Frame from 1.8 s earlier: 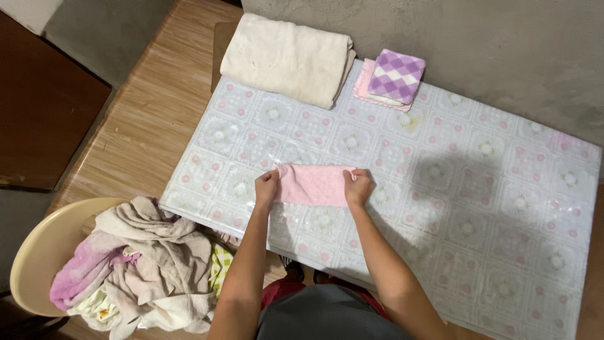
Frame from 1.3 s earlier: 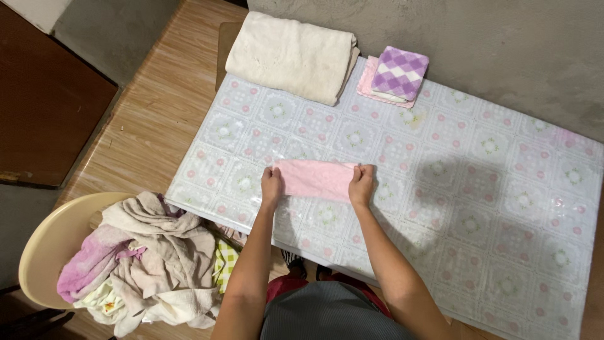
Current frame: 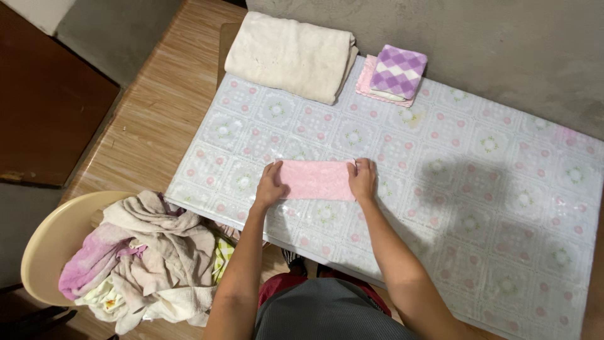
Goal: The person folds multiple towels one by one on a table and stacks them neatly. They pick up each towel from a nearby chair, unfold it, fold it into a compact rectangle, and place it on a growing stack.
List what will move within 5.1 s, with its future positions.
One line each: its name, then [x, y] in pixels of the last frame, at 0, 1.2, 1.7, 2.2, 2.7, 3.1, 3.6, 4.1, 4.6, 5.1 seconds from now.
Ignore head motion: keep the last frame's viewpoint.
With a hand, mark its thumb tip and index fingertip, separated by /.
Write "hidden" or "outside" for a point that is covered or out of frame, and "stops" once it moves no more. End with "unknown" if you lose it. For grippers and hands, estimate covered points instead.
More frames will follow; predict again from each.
left hand: [286, 188]/[279, 162] [279, 193]/[278, 164] [280, 197]/[279, 166] [284, 192]/[280, 164] [315, 202]/[320, 177] [318, 180]/[318, 168] [295, 165]/[297, 150] [289, 206]/[301, 197] [300, 223]/[294, 213] [294, 216]/[292, 210]
right hand: [349, 165]/[357, 163] [345, 164]/[355, 166] [349, 172]/[355, 172] [348, 178]/[355, 178] [343, 170]/[351, 173] [338, 159]/[332, 152] [322, 164]/[321, 153] [328, 204]/[324, 193] [325, 216]/[324, 206] [329, 205]/[329, 200]

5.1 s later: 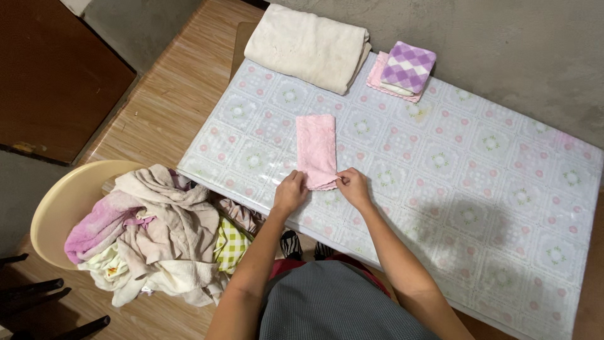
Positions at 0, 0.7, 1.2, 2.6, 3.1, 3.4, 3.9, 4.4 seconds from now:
left hand: [303, 187]/[302, 181] [306, 184]/[302, 177] [311, 180]/[310, 158] [316, 180]/[319, 137] [316, 173]/[312, 137] [300, 180]/[309, 172] [304, 170]/[307, 162] [298, 139]/[298, 144]
right hand: [338, 180]/[338, 176] [333, 189]/[330, 184] [329, 188]/[327, 180] [326, 148]/[329, 130] [328, 142]/[326, 122] [343, 170]/[331, 163] [341, 174]/[335, 165] [322, 138]/[328, 139]

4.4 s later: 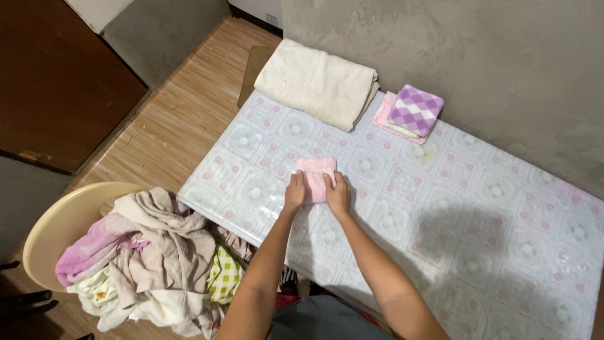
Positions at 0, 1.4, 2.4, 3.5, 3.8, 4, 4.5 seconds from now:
small pink towel: [316, 179] [318, 165] [346, 171] [420, 102] [424, 100] [426, 98] [428, 95]
left hand: [302, 173]/[301, 177] [324, 177]/[324, 160] [337, 170]/[327, 161] [403, 103]/[396, 90] [409, 98]/[402, 85] [405, 93]/[394, 90] [394, 101]/[394, 105]
right hand: [326, 175]/[332, 175] [323, 176]/[328, 159] [359, 168]/[357, 161] [432, 109]/[440, 108] [436, 109]/[443, 108] [440, 105]/[453, 101] [414, 99]/[418, 87]

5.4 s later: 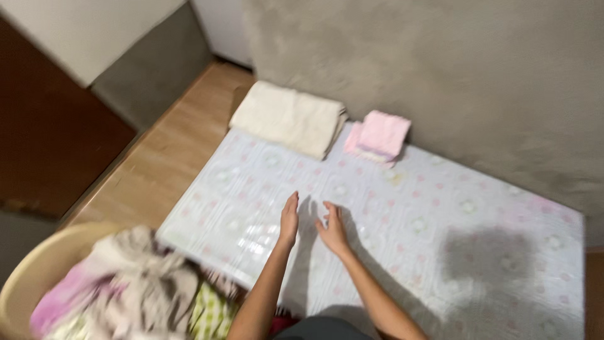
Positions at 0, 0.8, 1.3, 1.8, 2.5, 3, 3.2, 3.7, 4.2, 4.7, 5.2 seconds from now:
small pale yellow towel: hidden hidden hidden hidden [117, 263] [81, 280] [80, 275] [98, 280] [160, 304] [252, 253] [283, 238]
left hand: [294, 197]/[296, 192] [166, 286]/[176, 276] [117, 316]/[121, 308] [108, 300]/[111, 294] [105, 295]/[108, 289] [77, 292]/[43, 285] [86, 285]/[82, 276] [92, 282]/[93, 275] [142, 301]/[148, 281] [202, 242]/[206, 235] [228, 220]/[229, 214]
right hand: [317, 220]/[325, 203] [203, 281]/[204, 267] [159, 299]/[162, 291] [132, 286]/[138, 272] [125, 270]/[120, 264] [95, 279]/[93, 279] [92, 282]/[90, 279] [97, 292]/[96, 276] [152, 269]/[154, 265] [293, 222]/[292, 217] [335, 217]/[335, 212]

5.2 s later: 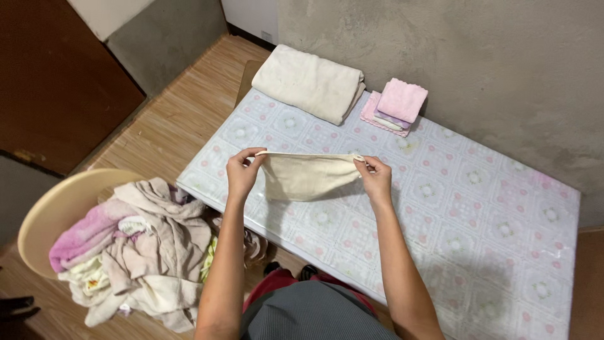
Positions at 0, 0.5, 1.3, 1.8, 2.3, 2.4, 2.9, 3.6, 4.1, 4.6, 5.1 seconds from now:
small pale yellow towel: [310, 176] [319, 175] [317, 157] [318, 153] [320, 142] [319, 142] [320, 142] [320, 136] [320, 133] [320, 131] [307, 121]
left hand: [263, 154]/[263, 150] [280, 136]/[276, 139] [294, 151]/[293, 130] [286, 180]/[291, 172] [302, 161]/[303, 156] [290, 165]/[291, 158] [288, 139]/[288, 142] [290, 119]/[285, 118] [315, 138]/[317, 129] [320, 145]/[316, 124] [306, 129]/[307, 121]
right hand: [356, 160]/[356, 158] [361, 151]/[361, 153] [343, 159]/[357, 143] [341, 183]/[339, 182] [339, 158]/[340, 155] [343, 162]/[343, 158] [347, 149]/[351, 150] [355, 131]/[357, 134] [342, 140]/[351, 143] [344, 134]/[348, 127] [316, 130]/[321, 110]

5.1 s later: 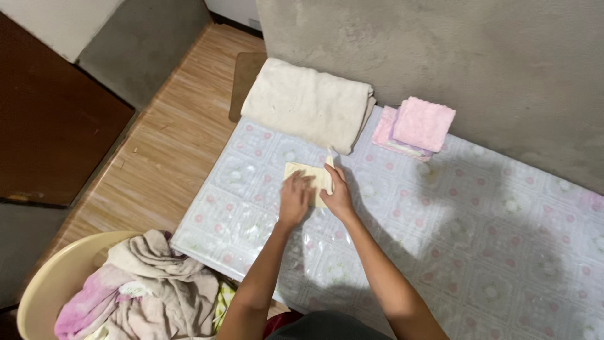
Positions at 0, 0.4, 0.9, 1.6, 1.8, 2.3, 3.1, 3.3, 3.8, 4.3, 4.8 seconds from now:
small pale yellow towel: [311, 182] [305, 186] [302, 185] [302, 185] [308, 186] [376, 196] [437, 119] [431, 116] [439, 109] [431, 112] [438, 111]
left hand: [310, 191]/[310, 178] [272, 185]/[287, 190] [285, 194]/[282, 192] [282, 195]/[280, 196] [282, 194]/[285, 199] [354, 208]/[358, 185] [408, 134]/[418, 102] [406, 128]/[405, 104] [411, 118]/[420, 95] [406, 119]/[402, 106] [425, 133]/[436, 116]
right hand: [323, 190]/[326, 165] [292, 203]/[293, 172] [308, 197]/[311, 178] [311, 192]/[317, 194] [312, 191]/[316, 191] [391, 205]/[390, 196] [449, 144]/[448, 125] [445, 140]/[444, 122] [451, 132]/[457, 106] [446, 135]/[452, 111] [445, 132]/[451, 118]

